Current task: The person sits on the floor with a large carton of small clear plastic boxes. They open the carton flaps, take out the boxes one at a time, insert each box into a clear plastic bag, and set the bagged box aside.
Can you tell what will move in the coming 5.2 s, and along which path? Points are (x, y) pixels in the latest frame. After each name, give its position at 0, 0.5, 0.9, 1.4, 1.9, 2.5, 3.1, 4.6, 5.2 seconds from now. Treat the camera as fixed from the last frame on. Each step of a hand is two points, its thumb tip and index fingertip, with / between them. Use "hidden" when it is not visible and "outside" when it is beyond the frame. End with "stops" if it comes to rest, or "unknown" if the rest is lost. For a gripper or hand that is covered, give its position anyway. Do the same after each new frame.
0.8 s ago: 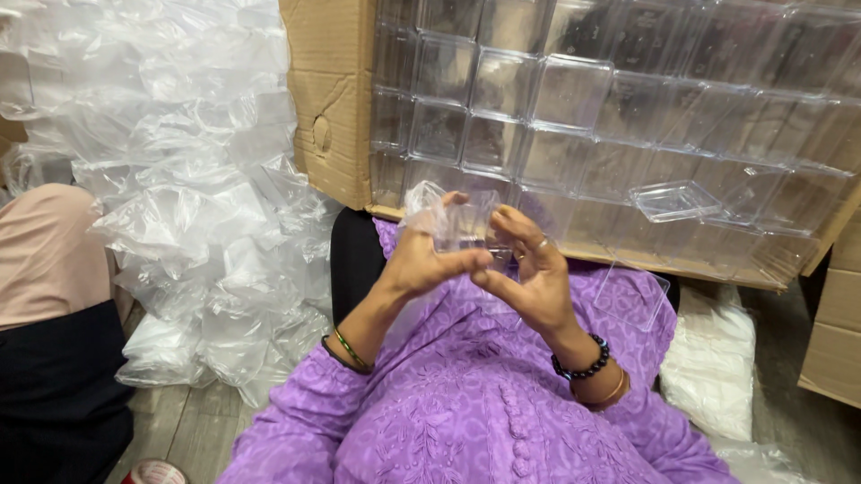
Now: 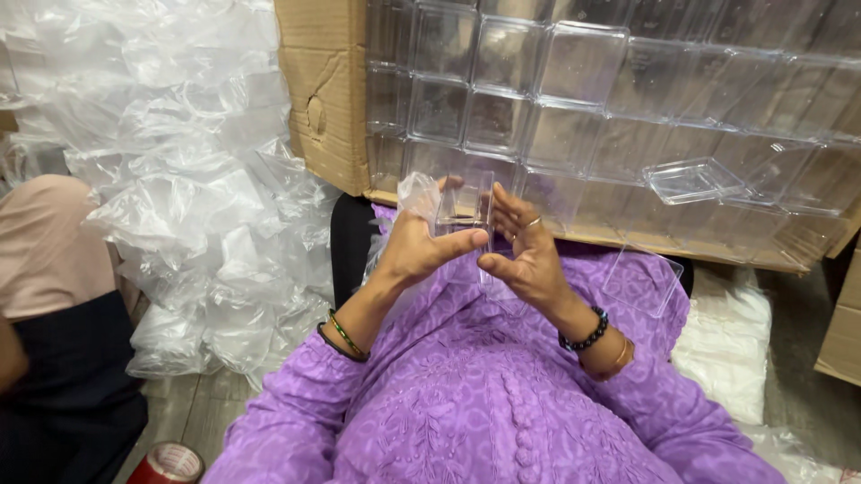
small clear plastic box: (465, 212) (475, 226) (467, 222) (464, 227) (469, 233) (471, 275) (473, 272) (468, 247) (453, 236)
clear plastic bag: (416, 208) (418, 225) (410, 208) (407, 209) (418, 219) (405, 258) (411, 244) (418, 282) (408, 279)
left hand: (476, 236)/(458, 184) (471, 233)/(470, 209) (471, 269)/(455, 185) (470, 273)/(458, 194) (477, 271)/(462, 197) (447, 293)/(435, 236) (479, 332)/(462, 222) (471, 299)/(449, 202) (470, 273)/(449, 202)
right hand: (482, 264)/(495, 184) (485, 280)/(485, 195) (482, 280)/(497, 196) (486, 251)/(501, 204) (487, 250)/(502, 234) (487, 326)/(510, 243) (485, 330)/(514, 252) (485, 302)/(491, 228) (473, 284)/(482, 217)

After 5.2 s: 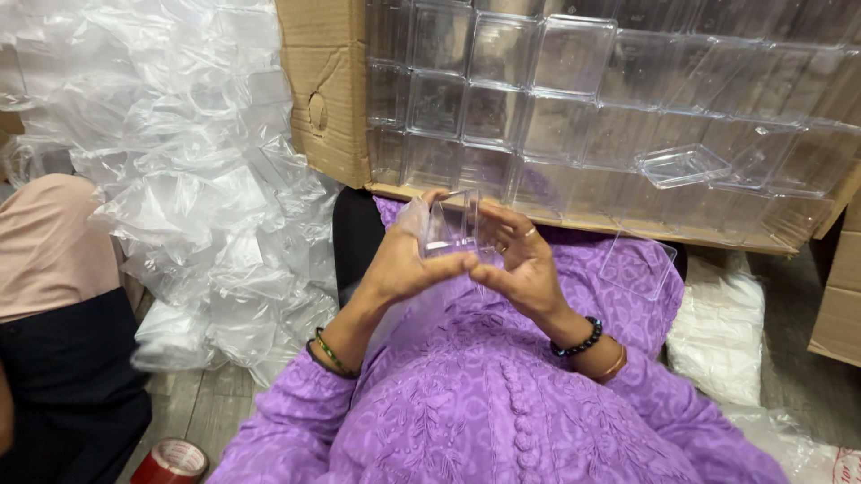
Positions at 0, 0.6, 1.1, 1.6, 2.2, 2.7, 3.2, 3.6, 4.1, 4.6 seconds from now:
small clear plastic box: (453, 226) (452, 226) (456, 240) (446, 233) (460, 243) (453, 235) (463, 212) (465, 181) (471, 176) (471, 176)
clear plastic bag: (410, 269) (414, 280) (420, 303) (421, 296) (414, 304) (407, 275) (402, 294) (394, 275) (408, 259) (417, 271)
left hand: (470, 261)/(448, 193) (451, 225)/(454, 202) (434, 212)/(457, 212) (466, 254)/(458, 222) (451, 235)/(457, 216) (467, 279)/(461, 207) (431, 240)/(425, 219) (389, 207)/(420, 214) (427, 228)/(430, 226) (403, 222)/(409, 221)
right hand: (474, 271)/(481, 206) (464, 269)/(463, 197) (477, 281)/(461, 212) (468, 277)/(466, 214) (474, 285)/(463, 212) (477, 289)/(476, 217) (460, 248)/(460, 187) (450, 206)/(441, 160) (472, 226)/(476, 229) (491, 241)/(486, 240)

